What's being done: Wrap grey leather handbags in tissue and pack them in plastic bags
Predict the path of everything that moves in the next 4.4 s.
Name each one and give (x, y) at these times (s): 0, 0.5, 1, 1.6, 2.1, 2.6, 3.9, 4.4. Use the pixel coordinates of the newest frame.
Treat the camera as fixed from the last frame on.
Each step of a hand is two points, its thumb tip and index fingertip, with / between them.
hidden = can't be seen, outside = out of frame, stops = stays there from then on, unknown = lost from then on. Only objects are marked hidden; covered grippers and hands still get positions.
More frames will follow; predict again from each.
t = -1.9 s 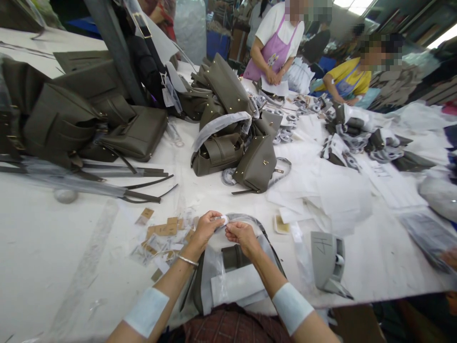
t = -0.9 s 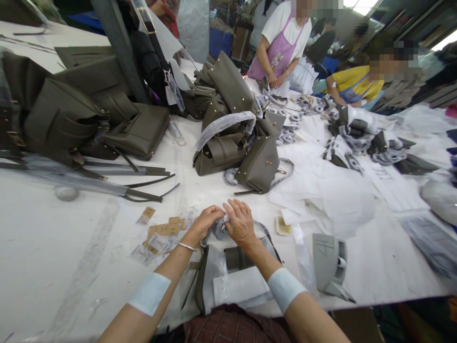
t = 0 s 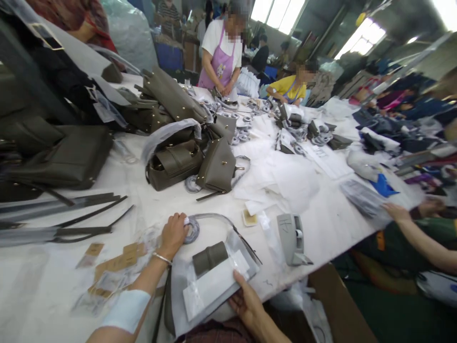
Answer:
grey leather handbag wrapped in tissue: (213, 279) (299, 266) (350, 229) hidden hidden hidden (333, 224) (333, 224)
coiled wrapped strap: (189, 229) (234, 200) (335, 203) stops
grey leather handbag with gold clasp: (217, 167) (217, 167) (217, 167) (219, 170) (217, 176) (228, 252) (211, 259) (211, 261)
left hand: (185, 225)/(186, 220) (246, 202)/(246, 195) (250, 228)/(252, 218) (203, 246)/(206, 230) unknown
right hand: (236, 271)/(236, 275) (316, 257)/(309, 251) (352, 235)/(348, 229) (232, 170)/(230, 176) (224, 161)/(219, 168) (223, 230)/(228, 232) (233, 272)/(214, 258) (224, 278)/(215, 258)

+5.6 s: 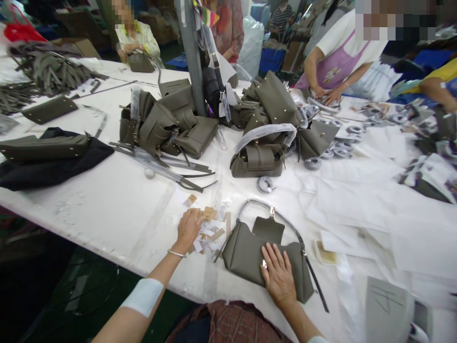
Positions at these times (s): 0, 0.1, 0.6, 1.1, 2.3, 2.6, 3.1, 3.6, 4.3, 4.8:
white tissue sheet: hidden hidden hidden hidden hidden hidden (358, 223) (359, 221) (278, 259) (268, 262)
left hand: (203, 218)/(202, 211) (205, 214)/(204, 205) (264, 198)/(271, 191) (271, 243)/(283, 237) (256, 272)/(269, 270) (258, 273)/(270, 270) (260, 275)/(270, 271) (256, 275)/(268, 271) (258, 282)/(265, 279) (242, 275)/(251, 268)
right hand: (265, 265)/(263, 247) (265, 264)/(263, 248) (266, 263)/(263, 246) (266, 263)/(264, 246) (363, 238)/(358, 226) (333, 212)/(334, 199) (348, 215)/(338, 199) (355, 204)/(351, 202) (265, 277)/(257, 269) (253, 281)/(246, 271)

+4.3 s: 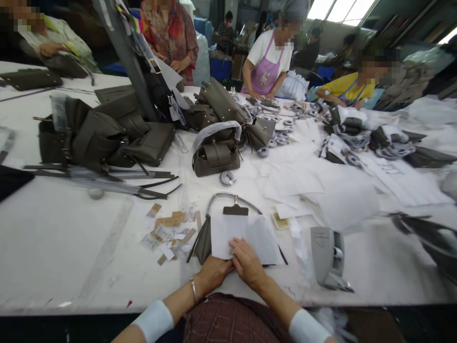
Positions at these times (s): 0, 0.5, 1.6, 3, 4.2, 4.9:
white tissue sheet: (244, 238) (236, 245) stops
left hand: (231, 266)/(237, 260) (215, 265)/(223, 254) (231, 251)/(233, 249) (227, 250)/(232, 248) (232, 234)/(228, 226) (231, 233)/(228, 230)
right hand: (235, 258)/(227, 253) (226, 266)/(218, 259) (237, 247)/(234, 243) (230, 244)/(235, 247) (238, 228)/(240, 230) (241, 223)/(249, 210)

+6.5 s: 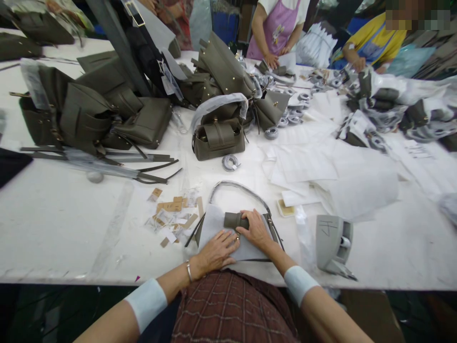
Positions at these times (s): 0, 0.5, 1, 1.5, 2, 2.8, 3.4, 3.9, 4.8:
grey leather handbag with gold clasp: (235, 234) (236, 235) (235, 233) (237, 233) (237, 222) stops
folded white paper strip: hidden hidden hidden (301, 199) (301, 199) (297, 184) (240, 233) (239, 229) (239, 226)
left hand: (235, 263)/(241, 244) (233, 260)/(241, 247) (235, 255)/(242, 245) (233, 254)/(242, 246) (236, 241)/(244, 234) (233, 242)/(244, 236) (228, 249)/(239, 243) (229, 265)/(237, 261) (225, 236)/(237, 236)
right hand: (240, 227)/(241, 220) (238, 239)/(235, 240) (239, 239)/(237, 241) (246, 235)/(245, 238) (304, 249)/(302, 245) (304, 197)/(304, 193) (268, 225)/(267, 225) (259, 231)/(259, 229) (256, 228)/(258, 225)

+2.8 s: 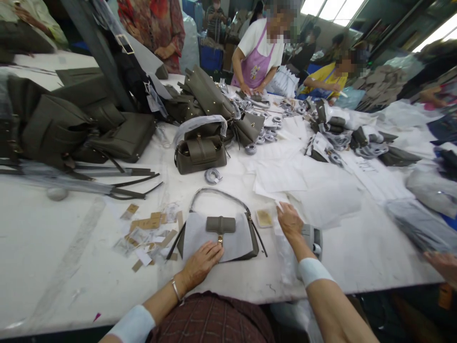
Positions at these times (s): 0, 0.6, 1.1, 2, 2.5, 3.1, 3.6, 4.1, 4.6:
folded white paper strip: (273, 195) (219, 247) (221, 245) stops
left hand: (214, 259)/(225, 251) (209, 268)/(220, 260) (209, 285)/(217, 279) (205, 253)/(218, 252) (212, 258)/(220, 251) (216, 257)/(230, 249) (217, 258)/(231, 250) (226, 258)/(231, 249) (229, 257)/(232, 249)
right hand: (280, 208)/(280, 204) (246, 236)/(246, 236) (240, 244)/(241, 243) (238, 242)/(239, 238) (224, 254)/(223, 235) (253, 238)/(249, 233) (266, 228)/(266, 221) (281, 260)/(281, 262) (262, 288)/(264, 293)

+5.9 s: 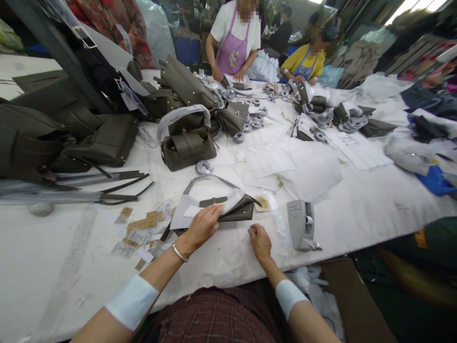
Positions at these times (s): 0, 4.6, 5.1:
white tissue sheet: (204, 209) (214, 219) (214, 219)
folded white paper strip: (207, 209) (217, 218) (217, 218)
left hand: (211, 221)/(224, 207) (220, 227)/(231, 217) (219, 227)/(231, 217)

